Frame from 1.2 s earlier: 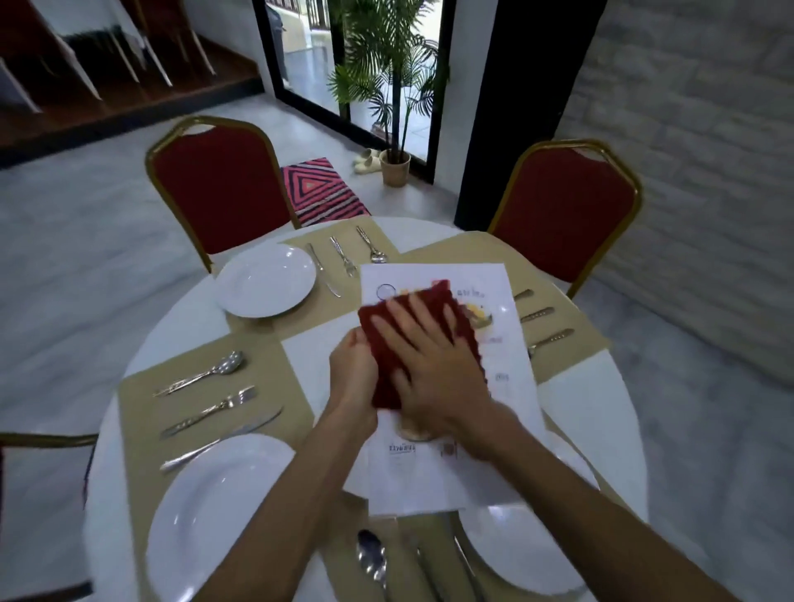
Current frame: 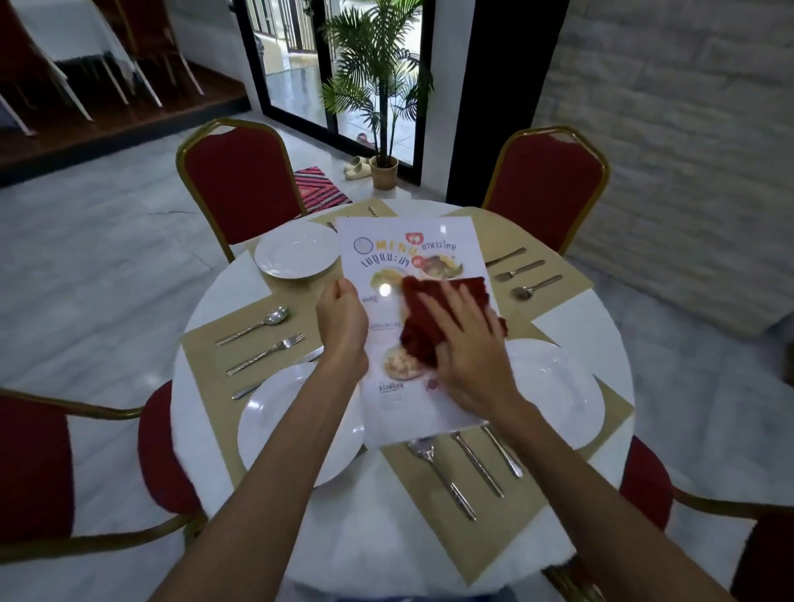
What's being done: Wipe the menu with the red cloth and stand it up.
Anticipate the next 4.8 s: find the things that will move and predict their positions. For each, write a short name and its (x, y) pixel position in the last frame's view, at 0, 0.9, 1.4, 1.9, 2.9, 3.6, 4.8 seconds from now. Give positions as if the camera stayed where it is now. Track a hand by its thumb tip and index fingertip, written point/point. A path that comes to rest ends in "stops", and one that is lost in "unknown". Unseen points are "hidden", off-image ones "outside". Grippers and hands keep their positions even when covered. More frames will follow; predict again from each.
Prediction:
menu in clear stand: (416, 329) (397, 303) (468, 334) (434, 294) (399, 233) (395, 239) (395, 245)
red cloth: (447, 319) (475, 327) (448, 268) (488, 287) (445, 238) (443, 244) (466, 276)
left hand: (344, 288)/(361, 290) (330, 266)/(352, 266) (403, 260)/(423, 270) (369, 237)/(388, 246) (356, 241)/(363, 242) (360, 281)/(366, 272) (354, 333)/(357, 334)
right hand: (445, 345)/(430, 295) (482, 332)/(477, 290) (427, 286)/(422, 239) (490, 294)/(498, 253) (449, 229)/(440, 216) (450, 234)/(439, 221) (472, 262)/(466, 258)

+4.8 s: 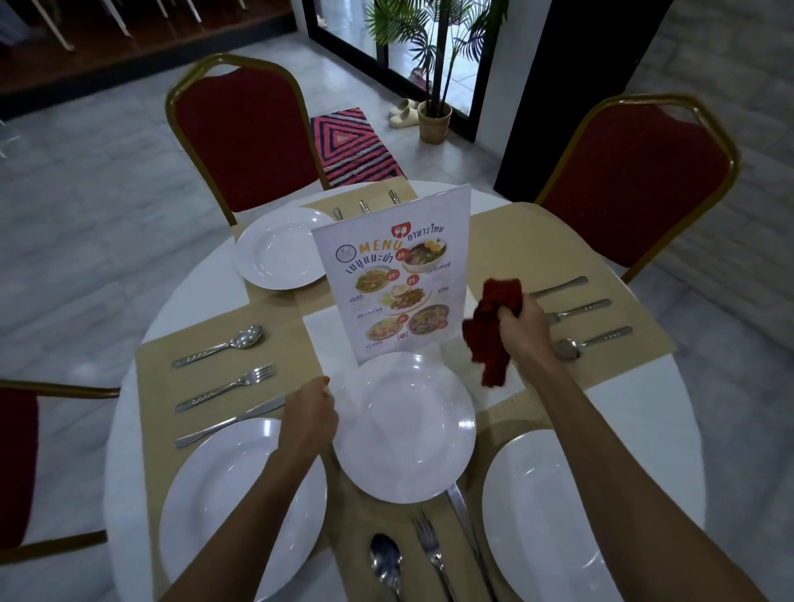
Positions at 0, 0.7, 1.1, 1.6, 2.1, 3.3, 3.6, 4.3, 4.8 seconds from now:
red cloth: (493, 329) (534, 355) (622, 351) (631, 258) (572, 230) (520, 434) (407, 593) outside outside
white plate: (403, 427) (458, 418) (527, 372) (564, 270) (518, 233) stops
left hand: (326, 393)/(332, 390) (382, 433)/(374, 398) (449, 394)/(443, 371) (516, 295)/(514, 268) (470, 251)/(470, 239) (504, 400)/(498, 393) (395, 530)/(383, 524) outside outside
right hand: (504, 312)/(497, 303) (522, 366)/(524, 352) (606, 348)/(611, 335) (620, 250)/(620, 235) (568, 222)/(572, 209) (522, 381)/(501, 383) (413, 538)/(392, 529) outside outside

